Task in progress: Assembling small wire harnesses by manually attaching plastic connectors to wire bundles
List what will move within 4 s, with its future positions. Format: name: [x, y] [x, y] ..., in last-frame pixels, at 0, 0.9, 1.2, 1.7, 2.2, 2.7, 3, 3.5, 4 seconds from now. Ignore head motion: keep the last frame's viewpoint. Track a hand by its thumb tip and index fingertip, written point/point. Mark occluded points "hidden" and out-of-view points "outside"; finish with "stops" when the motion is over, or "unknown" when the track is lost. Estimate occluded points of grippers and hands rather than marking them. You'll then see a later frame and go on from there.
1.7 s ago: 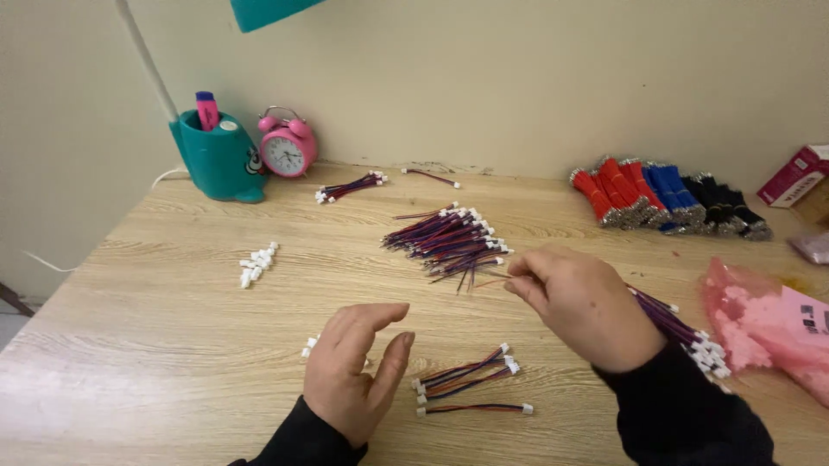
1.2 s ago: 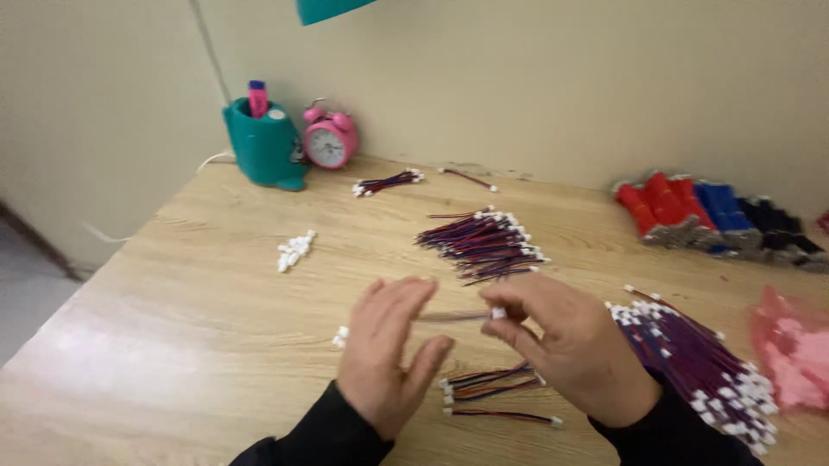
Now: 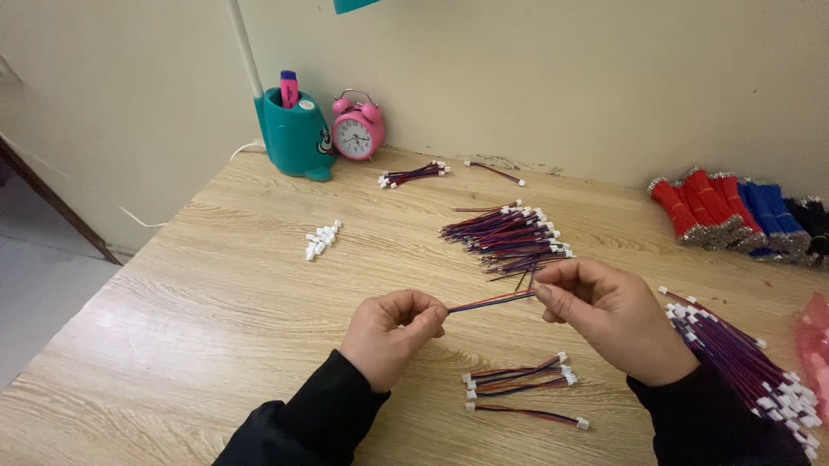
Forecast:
red and blue wire harness: [491, 302] [461, 310] [459, 307] [457, 302] [455, 309] [463, 313] stops
small white plastic connector: hidden hidden hidden hidden hidden hidden hidden [433, 306] [447, 315]
left hand: [442, 311]/[442, 321] [450, 313]/[448, 319] [444, 310]/[445, 312] [444, 304]/[444, 309] [440, 309]/[443, 309] [418, 356]/[418, 336] [428, 340]/[420, 335] [426, 297]/[437, 298] [443, 311]/[447, 317]
right hand: [542, 293]/[537, 284] [472, 309]/[479, 327] [471, 308]/[474, 321] [467, 303]/[470, 316] [463, 309]/[462, 321] [471, 313]/[465, 318] [471, 313]/[465, 319] [466, 313]/[470, 328] [465, 320]/[471, 329]

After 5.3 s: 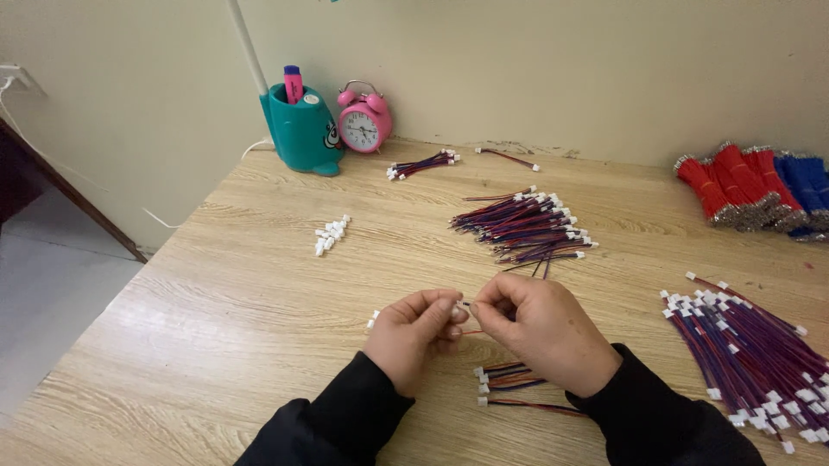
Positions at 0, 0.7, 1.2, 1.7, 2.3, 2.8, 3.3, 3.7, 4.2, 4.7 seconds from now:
right hand: [479, 310]/[485, 322] [477, 314]/[483, 325] [475, 313]/[484, 329] [470, 314]/[475, 329] [472, 311]/[473, 325] [469, 310]/[468, 318] [470, 307]/[467, 313] [464, 321]/[466, 322] [481, 308]/[486, 312] [482, 310]/[485, 313]

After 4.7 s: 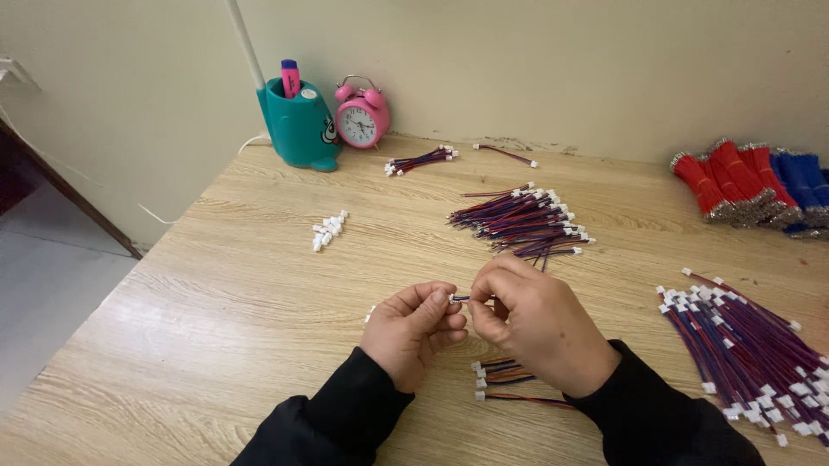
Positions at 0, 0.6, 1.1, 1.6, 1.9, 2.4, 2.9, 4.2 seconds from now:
red and blue wire harness: [466, 299] [471, 304] [514, 353] stops
red and blue wire harness: hidden hidden [547, 248] [550, 249] [547, 260] [465, 325] [505, 297] [481, 308]
left hand: [442, 295]/[450, 291] [445, 301]/[452, 296] [487, 340]/[487, 345] [477, 324]/[482, 314] [464, 311]/[462, 283] [486, 325]/[494, 319] [456, 304]/[455, 316] [460, 306]/[463, 312]
right hand: [480, 303]/[483, 306] [470, 310]/[477, 308] [586, 251]/[581, 250] [577, 256]/[577, 263] [584, 259]/[581, 249] [498, 325]/[490, 316] [549, 286]/[544, 263] [492, 310]/[489, 302]

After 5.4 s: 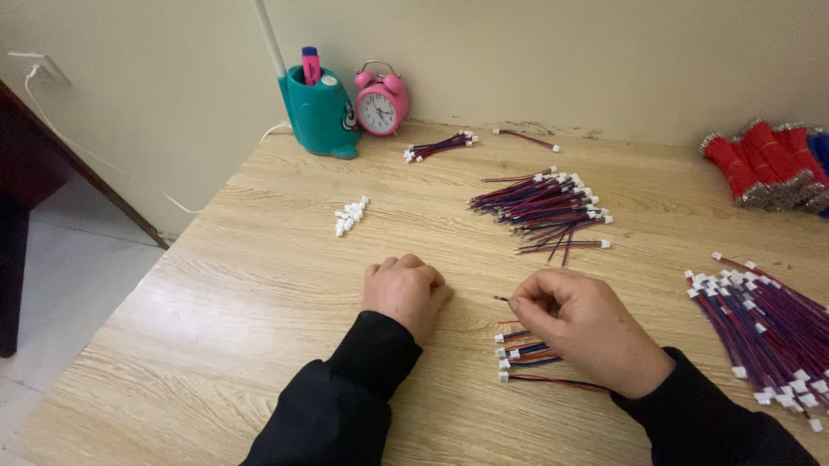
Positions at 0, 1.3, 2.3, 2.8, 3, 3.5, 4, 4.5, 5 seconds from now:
left hand: [447, 287]/[437, 290] [481, 301]/[477, 286] [489, 305]/[482, 294] [494, 307]/[485, 295] [493, 307]/[485, 295] [485, 298]/[491, 283] [483, 298]/[486, 291] [485, 301]/[488, 292] [490, 303]/[489, 294]
right hand: [516, 303]/[521, 318] [513, 305]/[522, 318] [518, 305]/[529, 318] [518, 305]/[527, 322] [516, 303]/[525, 321] [506, 300]/[496, 301] [515, 313]/[523, 317] [516, 309]/[526, 315] [510, 304]/[516, 312]

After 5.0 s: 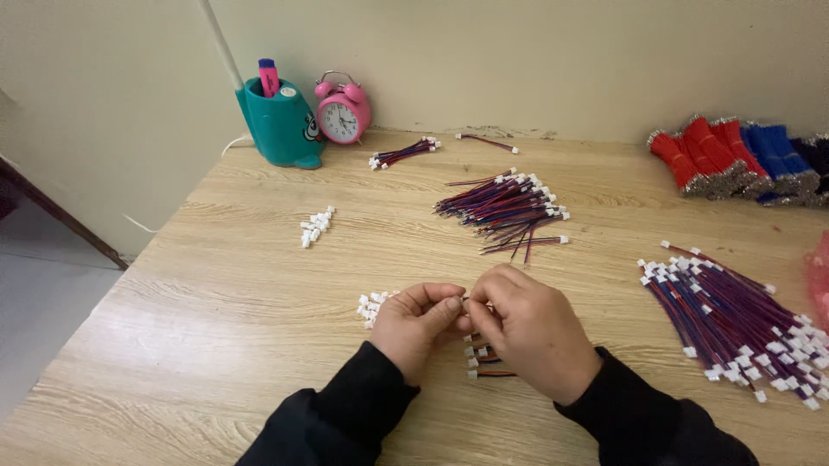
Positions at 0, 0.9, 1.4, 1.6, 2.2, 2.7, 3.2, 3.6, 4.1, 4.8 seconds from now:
red and blue wire harness: [468, 303] [523, 336] [523, 336] [523, 336] [523, 336] [523, 336] hidden hidden hidden hidden
red and blue wire harness: [525, 242] [531, 240] [464, 303] [459, 311] [483, 317] [483, 279] [463, 305] [474, 286] [461, 288] [463, 286]
left hand: [458, 303]/[457, 295] [467, 311]/[472, 308] [481, 312]/[468, 273] [478, 312]/[484, 303] [478, 313]/[483, 318] [431, 285]/[435, 289] [458, 304]/[458, 313] [438, 280]/[444, 281] [447, 286]/[448, 295] [441, 287]/[447, 293]
right hand: [473, 303]/[479, 310] [562, 241]/[565, 244] [500, 299]/[495, 282] [495, 308]/[492, 294] [486, 321]/[482, 297] [538, 278]/[531, 264] [468, 307]/[469, 306] [479, 286]/[484, 298] [473, 289]/[474, 299] [473, 289]/[473, 295]

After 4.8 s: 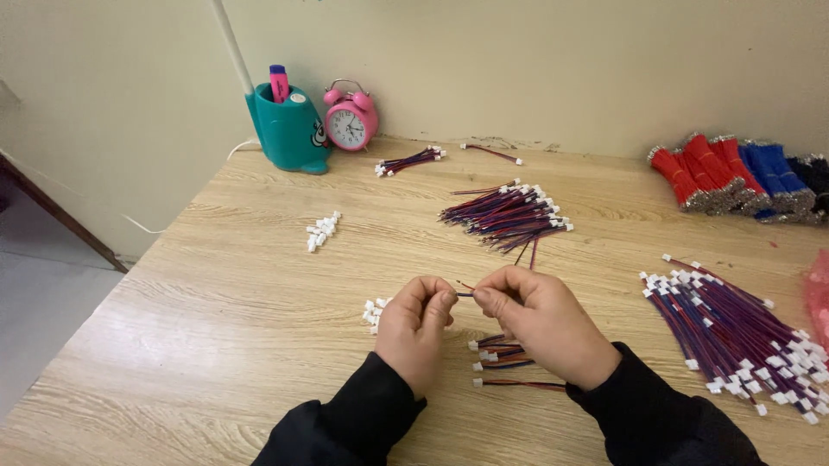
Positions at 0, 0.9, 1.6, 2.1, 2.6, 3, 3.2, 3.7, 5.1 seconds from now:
red and blue wire harness: [470, 293] [482, 303] [497, 312] [492, 302] [503, 296] [491, 303] [490, 304] [492, 300] [494, 310]
small white plastic connector: hidden hidden hidden [441, 289] [477, 294] [482, 301] [480, 301] [477, 298] [477, 309]
left hand: [447, 293]/[453, 299] [395, 281]/[393, 274] [415, 318]/[417, 309] [439, 293]/[436, 292] [472, 302]/[474, 289] [475, 305]/[474, 306] [473, 304]/[473, 301] [468, 301]/[471, 294] [469, 310]/[474, 298]
right hand: [479, 297]/[479, 302] [490, 304]/[485, 307] [500, 314]/[501, 323] [496, 302]/[503, 319] [514, 302]/[519, 313] [502, 307]/[508, 320] [500, 306]/[500, 317] [501, 301]/[505, 317] [504, 312]/[507, 318]

